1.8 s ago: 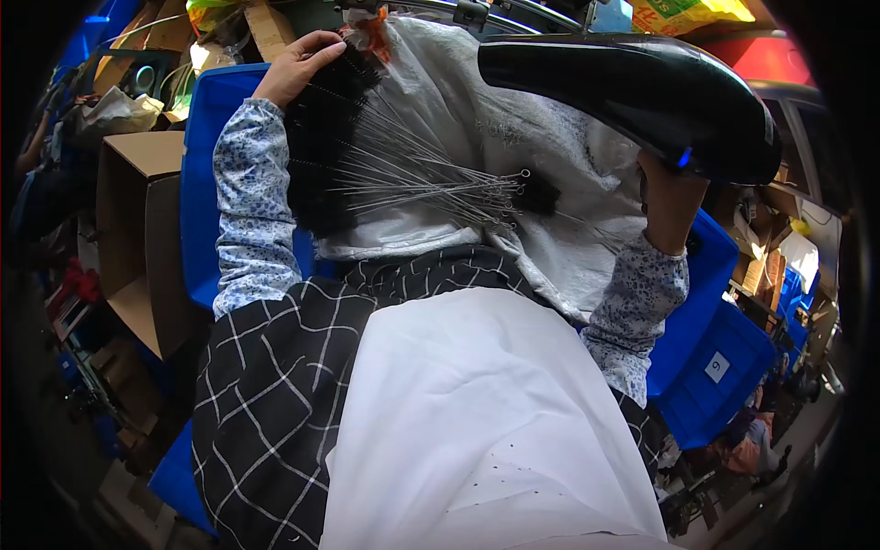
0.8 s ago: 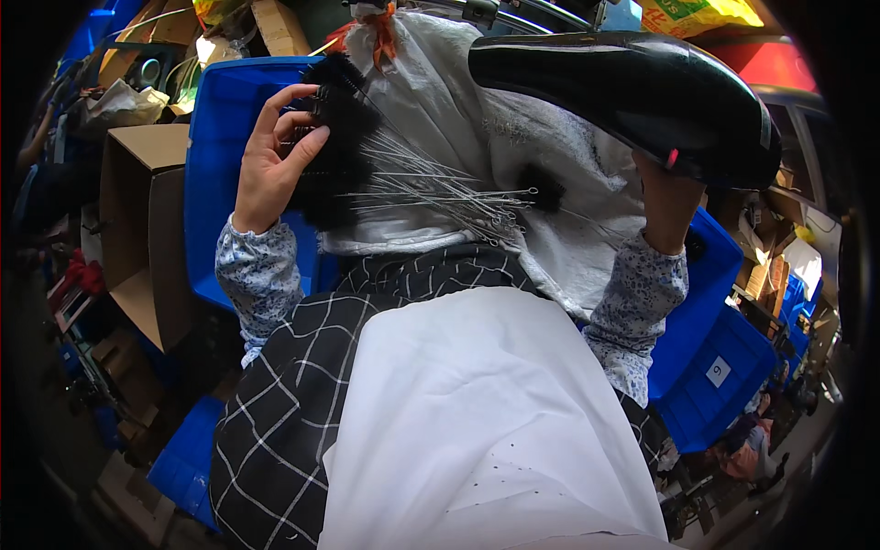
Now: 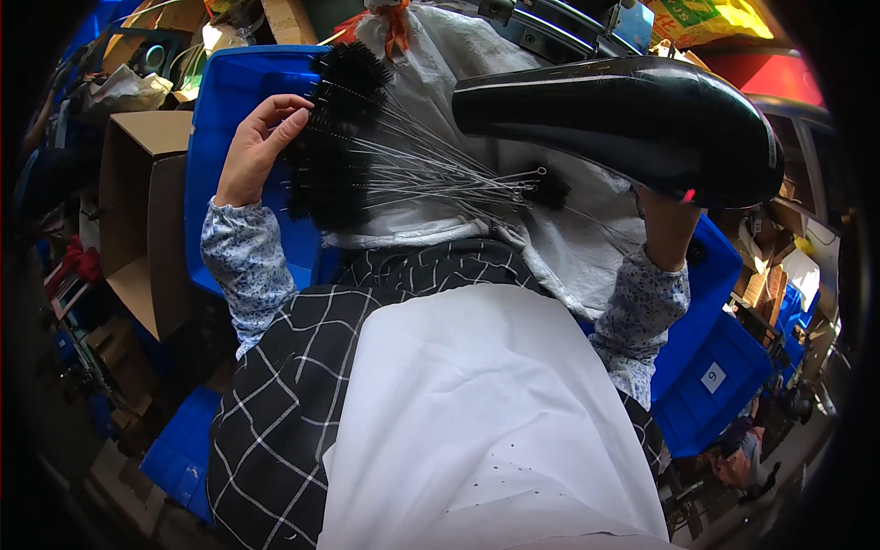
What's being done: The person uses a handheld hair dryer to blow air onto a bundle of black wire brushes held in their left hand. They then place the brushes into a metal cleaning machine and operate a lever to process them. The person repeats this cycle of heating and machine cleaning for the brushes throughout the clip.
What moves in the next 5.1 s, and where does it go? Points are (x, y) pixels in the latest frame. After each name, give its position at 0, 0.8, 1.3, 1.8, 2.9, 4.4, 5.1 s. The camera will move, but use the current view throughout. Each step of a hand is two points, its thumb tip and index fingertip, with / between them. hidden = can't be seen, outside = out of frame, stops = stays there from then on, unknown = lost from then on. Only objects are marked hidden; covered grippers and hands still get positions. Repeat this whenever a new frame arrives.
black hair dryer: (635, 124) (635, 137) (635, 134) (629, 135) (604, 153) (590, 98) (577, 109)
bundle of black wire brushes: (363, 151) (365, 149) (363, 150) (361, 149) (351, 149) (337, 144) (347, 169)
left hand: (304, 115)/(308, 105) (310, 98)/(290, 82) (308, 152)/(301, 140) (315, 162)/(307, 133) (280, 169)/(290, 156) (270, 123)/(277, 120) (329, 282)/(335, 269)
right hand: (625, 168)/(651, 146) (635, 174)/(658, 152) (630, 174)/(661, 151) (630, 176)/(655, 151) (612, 198)/(632, 163) (592, 142)/(618, 116) (588, 156)/(616, 114)

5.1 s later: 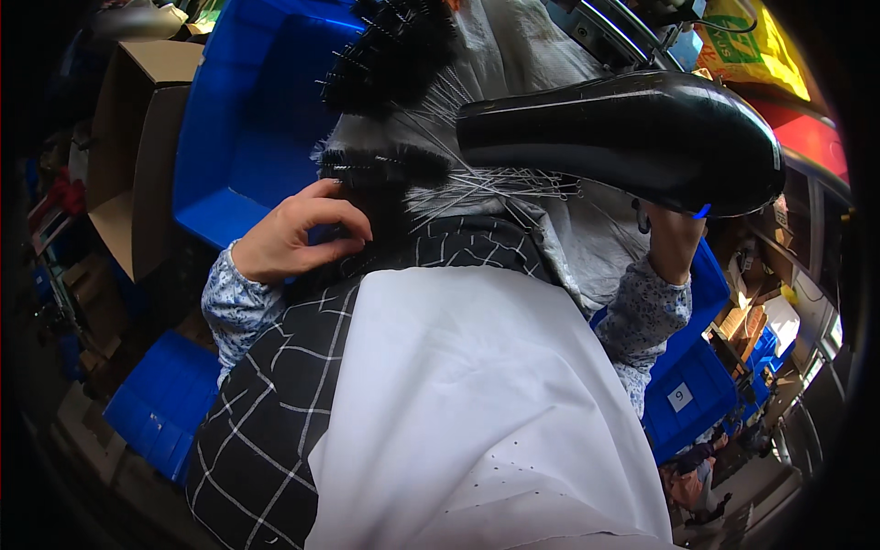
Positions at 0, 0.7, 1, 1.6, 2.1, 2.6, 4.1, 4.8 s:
black hair dryer: (635, 137) (653, 147) (658, 145) (663, 131) (655, 133) (646, 142) (775, 219) (747, 268)
bundle of black wire brushes: (396, 137) (393, 121) (395, 122) (395, 117) (392, 116) (394, 107) (435, 87) (418, 106)
left hand: (351, 249)/(362, 237) (342, 80)/(349, 75) (331, 69)/(325, 69) (324, 46)/(304, 60) (289, 55)/(290, 56) (363, 168)/(399, 124) (431, 84)/(435, 59) (378, 55)/(374, 42)
right hand: (635, 185)/(670, 152) (651, 191)/(677, 164) (653, 184)/(690, 166) (645, 178)/(687, 163) (639, 179)/(678, 157) (630, 187)/(671, 162) (753, 257)/(750, 239) (731, 256)/(725, 258)

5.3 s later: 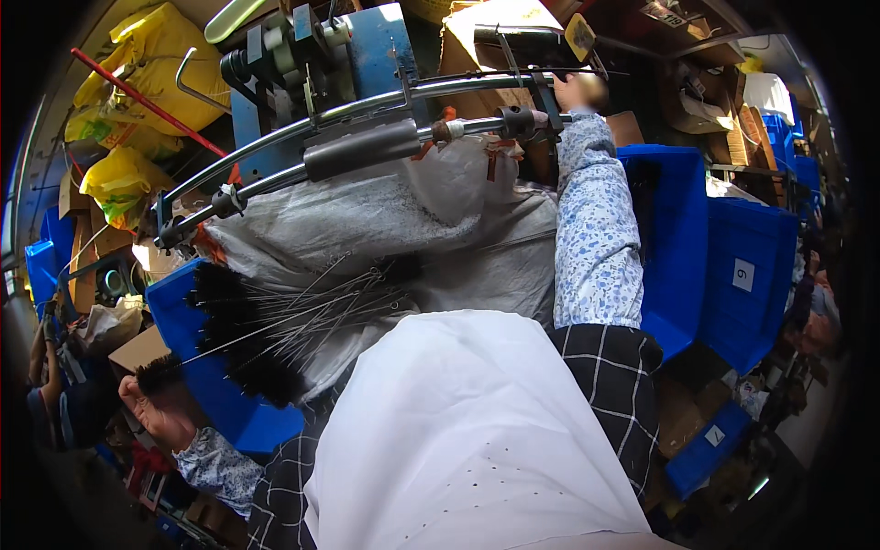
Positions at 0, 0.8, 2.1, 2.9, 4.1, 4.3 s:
black wire brush: (165, 368) (298, 306) (366, 40) (321, 45) (417, 38) (388, 234)
black wire brush: hidden hidden (140, 357) (151, 383) (184, 315) (207, 301)
black sliding machine handle: (360, 148) (360, 148) (400, 120) (356, 127) (406, 117) (352, 153)
left hand: (135, 392)/(131, 377) (230, 339)/(224, 316) (118, 364)/(115, 355) (119, 398)/(115, 385) (135, 324)/(136, 306) (153, 313)/(158, 291)
right hand: (540, 72)/(554, 73) (309, 303)/(302, 273) (402, 59)/(412, 22) (363, 69)/(369, 39) (455, 44)/(454, 25) (432, 214)/(421, 185)

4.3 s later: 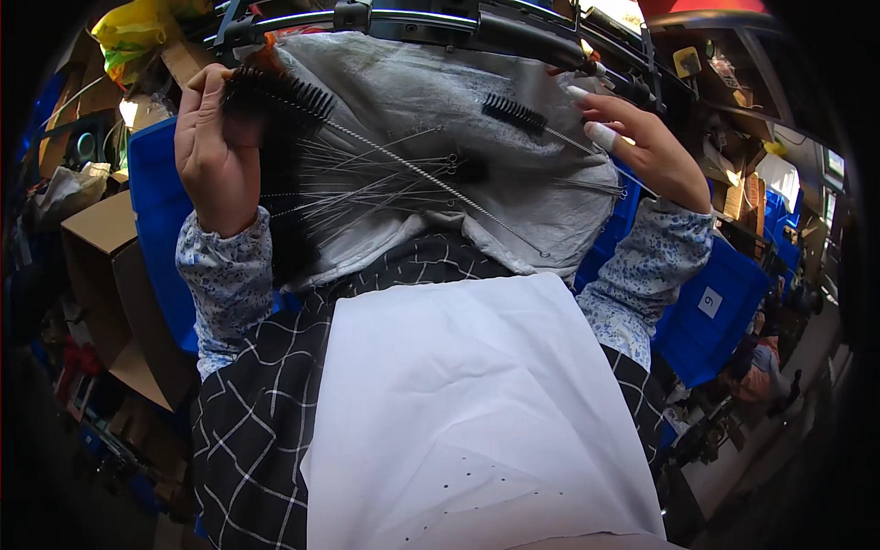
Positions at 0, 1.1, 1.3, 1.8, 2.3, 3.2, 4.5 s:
black wire brush: (296, 102) outside outside outside outside outside hidden
black wire brush: hidden (252, 133) (231, 125) (97, 174) (100, 196) (197, 104) outside
black sliding machine handle: (529, 37) (517, 37) (519, 38) (504, 34) (452, 23) (529, 38) (520, 39)
left hand: (204, 94)/(225, 70) (210, 124)/(212, 128) (177, 117)/(183, 117) (70, 183)/(48, 188) (75, 199)/(54, 201) (119, 116)/(132, 89) (196, 151)/(200, 158)
right hand: (588, 117)/(572, 93) outside outside outside outside outside outside

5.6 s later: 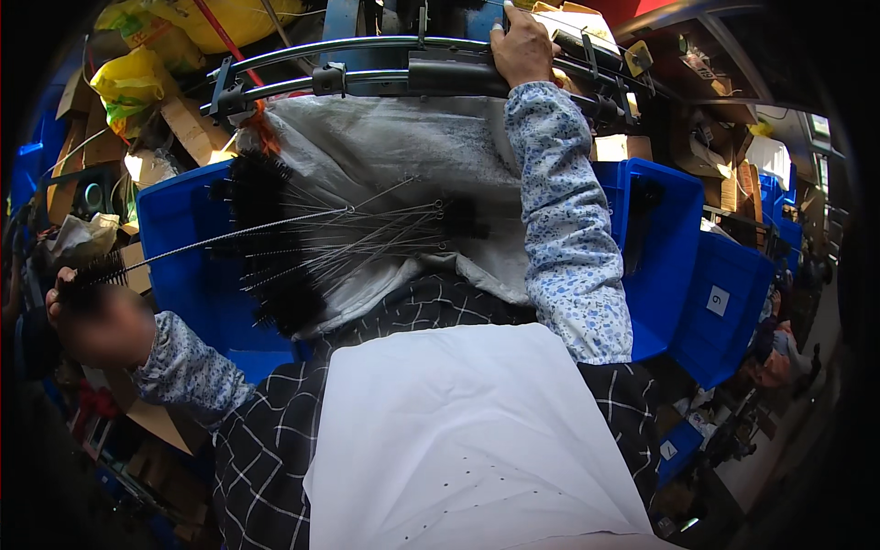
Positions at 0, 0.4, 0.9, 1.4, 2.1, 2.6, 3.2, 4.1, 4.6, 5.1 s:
black wire brush: (474, 4) (491, 6) (510, 8) (528, 11) hidden hidden hidden hidden hidden hidden
black wire brush: (104, 276) (101, 290) (119, 263) (199, 170) (477, 25) (481, 13) (482, 6) hidden hidden (528, 14)
black wire brush: hidden hidden hidden hidden hidden (241, 252) (130, 264) (92, 300) (114, 258) (183, 178)
black sliding machine handle: (459, 76) (421, 74) (439, 75) (507, 76) (492, 81) (493, 79) (493, 78) (442, 73) (415, 74) (505, 73)
left hand: (68, 285)/(64, 280) (68, 294)/(60, 294) (76, 274)/(70, 266) (129, 181)/(137, 155) (204, 208)/(201, 200) (208, 246)/(213, 250) (97, 278)/(96, 268) (66, 325)/(60, 303) (81, 281)/(76, 258) (133, 201)/(129, 171)
right hand: (496, 25)/(510, 5) (466, 19)/outside (481, 23)/outside (567, 24)/(569, 16) (487, 48)/(485, 35) (504, 18)/(502, 8) (507, 12)/outside (481, 19)/outside (463, 19)/outside (552, 19)/(554, 9)

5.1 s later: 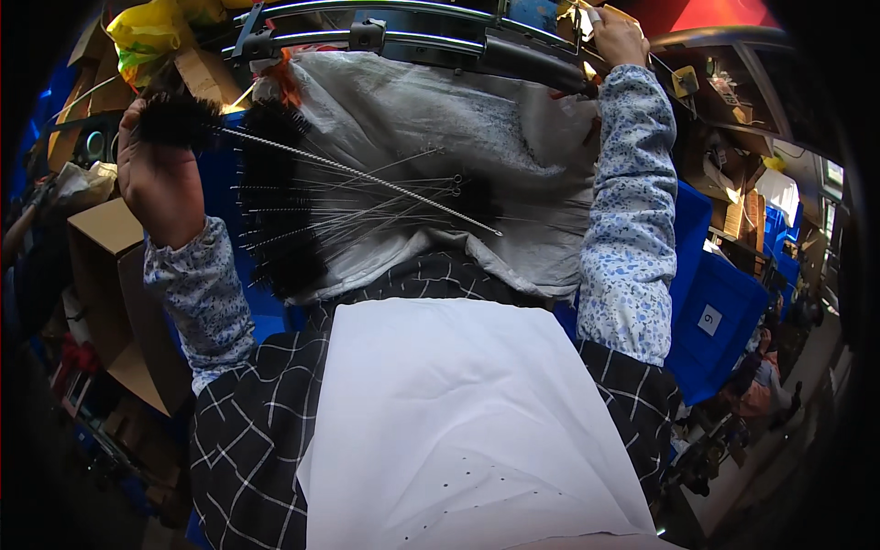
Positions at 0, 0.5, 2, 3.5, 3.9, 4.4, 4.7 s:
black wire brush: (190, 124) (412, 116) outside hidden (579, 6) hidden hidden
black wire brush: hidden hidden (120, 226) (126, 216) (204, 137) (386, 134) outside
black sliding machine handle: (533, 60) (536, 61) (520, 61) (499, 55) (545, 64) (542, 61) (536, 61)
left hand: (132, 144)/(133, 112) (316, 93)/(339, 81) (81, 230)/(74, 229) (94, 215)/(87, 210) (136, 156)/(140, 127) (325, 117)/(337, 104) (231, 181)/(229, 189)
right hand: (590, 15)/(593, 6) (485, 147)/(464, 134) (543, 2)/outside (543, 12)/outside (612, 21)/(610, 14) (428, 150)/(418, 145) (561, 14)/(562, 5)

